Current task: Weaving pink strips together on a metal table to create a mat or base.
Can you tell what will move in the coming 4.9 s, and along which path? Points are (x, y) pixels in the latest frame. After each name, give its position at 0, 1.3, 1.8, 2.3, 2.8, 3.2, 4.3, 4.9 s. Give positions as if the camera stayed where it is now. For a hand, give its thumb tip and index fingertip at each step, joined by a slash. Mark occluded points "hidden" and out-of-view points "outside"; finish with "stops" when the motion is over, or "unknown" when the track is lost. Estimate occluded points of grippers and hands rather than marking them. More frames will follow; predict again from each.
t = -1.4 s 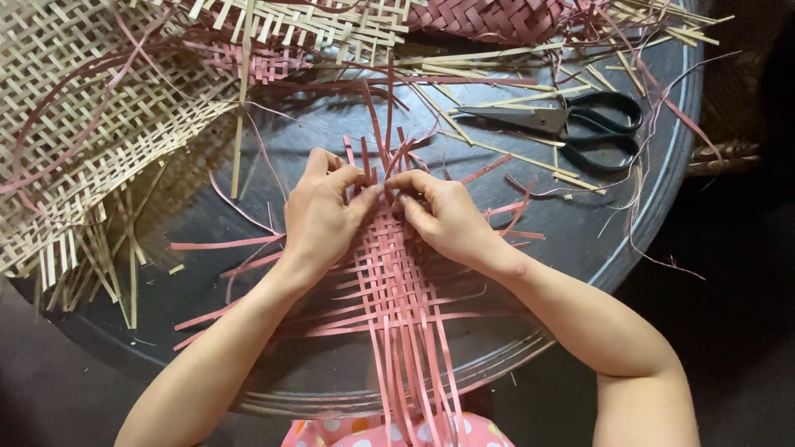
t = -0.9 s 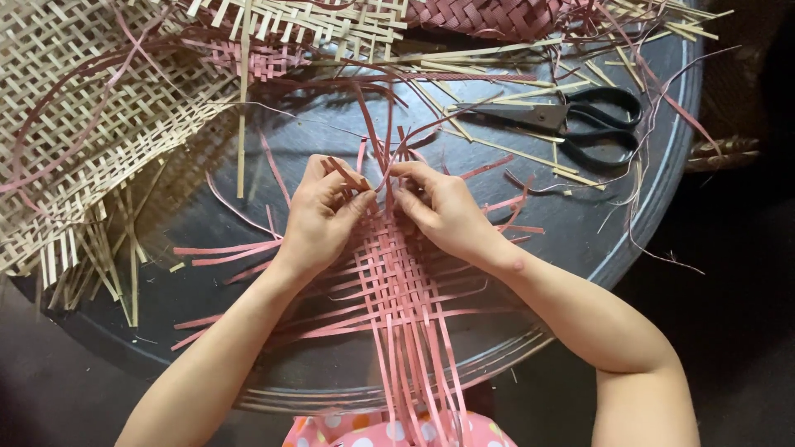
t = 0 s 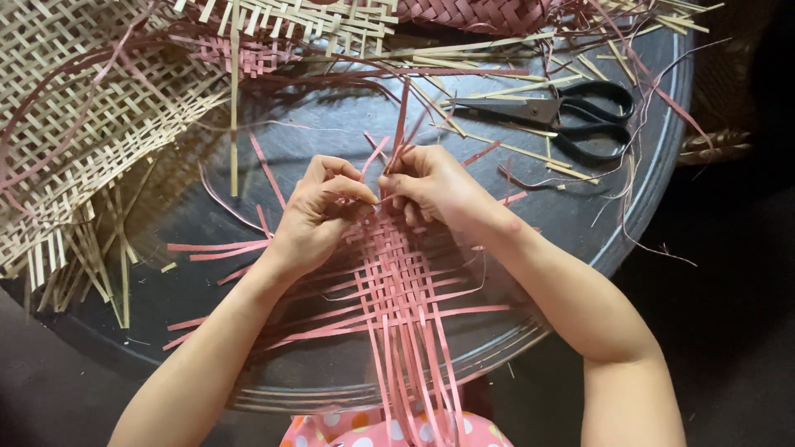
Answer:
left hand: (368, 207)/(375, 203) (367, 199)/(370, 196) (364, 193)/(366, 191) (370, 203)/(370, 199) (383, 211)/(381, 199) (383, 207)/(383, 203) (375, 193)/(375, 194) (373, 190)/(373, 192)
right hand: (377, 185)/(381, 188) (381, 184)/(381, 185) (385, 193)/(376, 191) (423, 182)/(400, 169) (422, 194)/(425, 195) (444, 170)/(439, 170) (406, 181)/(385, 158) (401, 180)/(406, 179)

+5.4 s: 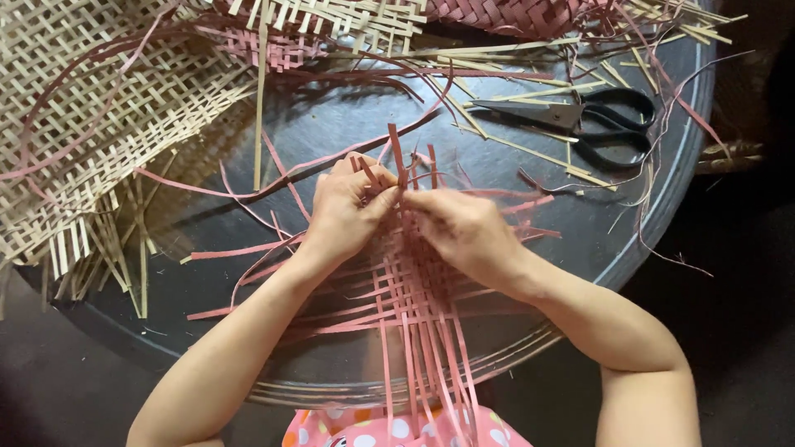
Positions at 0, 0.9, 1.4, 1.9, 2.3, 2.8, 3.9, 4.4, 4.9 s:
pink strip weaving with long loose ends: (409, 268) (420, 263) (417, 261) (413, 263) (415, 261) (410, 264) (426, 262) (418, 263) (414, 263)
left hand: (398, 192)/(398, 193) (410, 257)/(406, 215) (429, 275)/(429, 207) (430, 273)/(425, 214) (428, 267)/(414, 218) (421, 270)/(413, 230) (433, 269)/(424, 228) (431, 271)/(417, 231) (424, 264)/(420, 222)
right hand: (420, 209)/(402, 198) (461, 196)/(465, 195) (466, 206)/(451, 191) (462, 207)/(449, 199) (463, 197)/(448, 196) (466, 206)/(454, 200) (554, 202)/(551, 205) (553, 217)/(549, 198) (442, 220)/(430, 194)

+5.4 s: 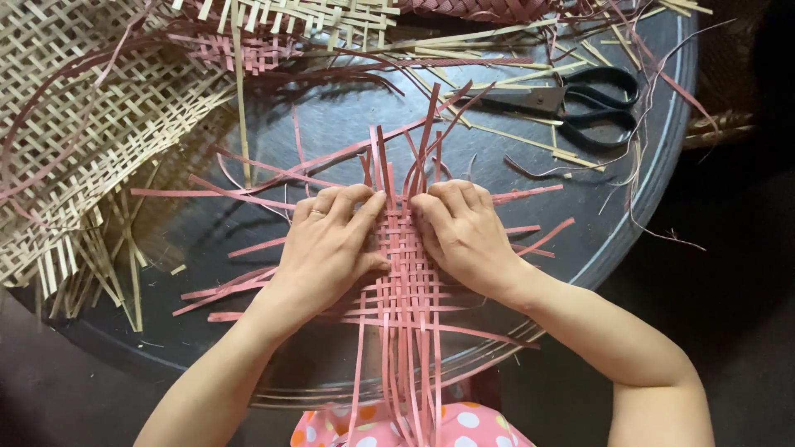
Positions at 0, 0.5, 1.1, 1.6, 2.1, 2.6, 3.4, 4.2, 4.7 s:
left hand: (391, 267)/(383, 197) (389, 270)/(383, 194) (391, 269)/(380, 206) (391, 272)/(380, 206) (392, 274)/(381, 209) (392, 276)/(380, 215) (410, 278)/(401, 237) (409, 338)/(428, 244) (410, 333)/(427, 248)
right hand: (423, 223)/(415, 200) (422, 226)/(404, 202) (421, 229)/(402, 208) (405, 246)/(398, 207) (402, 242)/(400, 211) (402, 242)/(398, 212) (411, 234)/(400, 211) (440, 325)/(444, 314) (444, 315)/(440, 312)

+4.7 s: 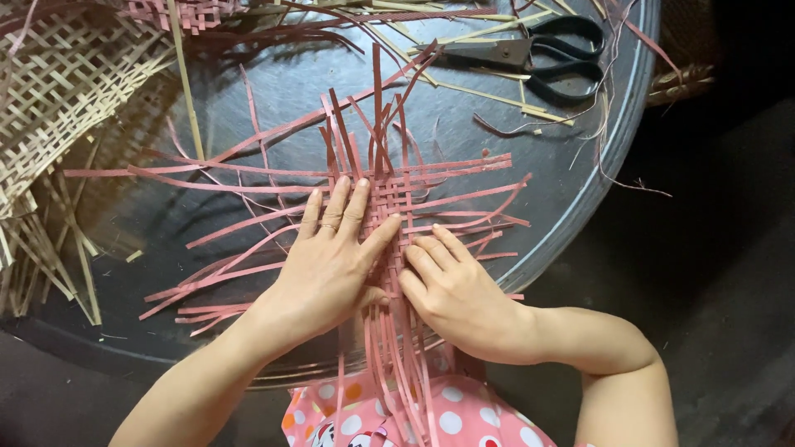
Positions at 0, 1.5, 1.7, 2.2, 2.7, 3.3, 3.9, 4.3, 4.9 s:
pink strip weaving with long loose ends: (380, 241) (378, 237) (377, 237) (378, 236) (380, 233) (381, 234) (373, 226) (370, 230) (369, 236)
left hand: (388, 304)/(399, 216) (362, 295)/(393, 227) (359, 293)/(393, 227) (361, 293)/(391, 227) (357, 294)/(388, 220) (355, 299)/(383, 217) (359, 282)/(362, 190) (356, 284)/(362, 194) (355, 289)/(367, 202)
right hand: (419, 282)/(416, 280) (399, 275)/(399, 275) (403, 274)/(401, 277) (403, 268)/(403, 281) (402, 268)/(409, 285) (403, 274)/(402, 257) (395, 189)/(373, 166) (385, 195)/(356, 159) (385, 197)/(358, 170)

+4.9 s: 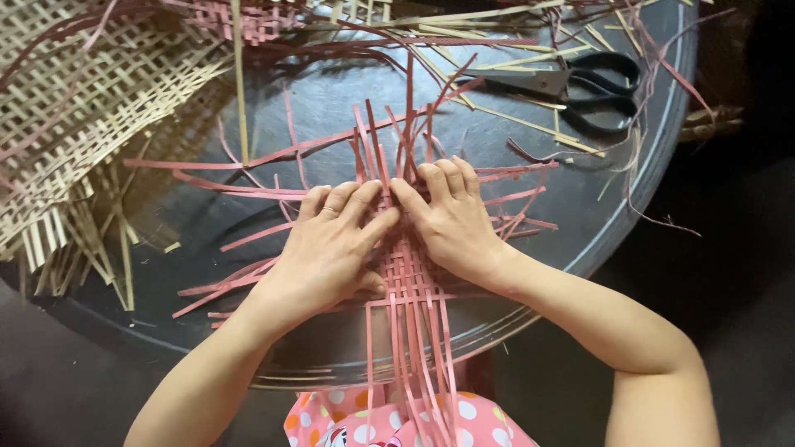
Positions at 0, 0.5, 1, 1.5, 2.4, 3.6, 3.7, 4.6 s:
left hand: (379, 298)/(400, 214) (349, 208)/(363, 188) (353, 179)/(355, 173) (332, 183)/(332, 167) (356, 257)/(359, 255) (364, 261)/(371, 257) (365, 260)/(370, 257) (368, 260)/(359, 245)

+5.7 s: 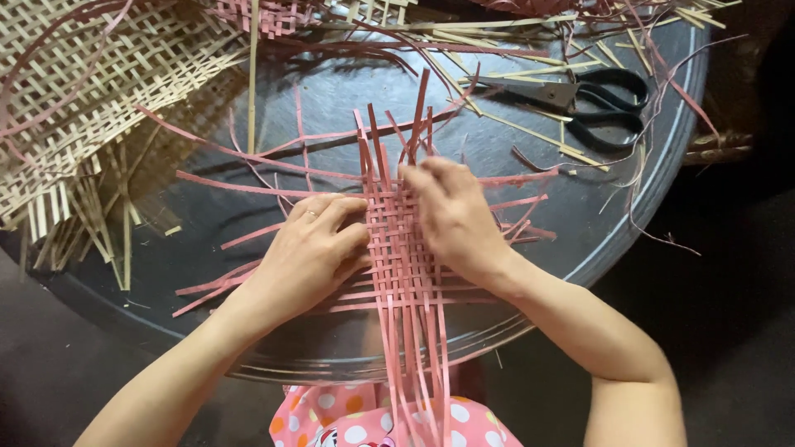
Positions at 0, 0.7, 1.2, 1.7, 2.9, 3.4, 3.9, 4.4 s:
pink strip weaving with long loose ends: (401, 246) (423, 246) (430, 245) (428, 244) (419, 247) (422, 248) (422, 251) (421, 255)
left hand: (369, 253)/(367, 239) (442, 236)/(464, 229) (438, 245)/(465, 225) (448, 244)/(460, 226) (403, 213)/(405, 176) (407, 213)/(409, 185) (404, 212)/(407, 189) (405, 217)/(406, 196)
right hand: (426, 198)/(402, 168) (472, 180)/(456, 167) (473, 190)/(460, 180) (471, 188)/(456, 180) (453, 192)/(428, 180) (451, 189)/(433, 185) (450, 192)/(435, 188) (451, 195)/(434, 188)

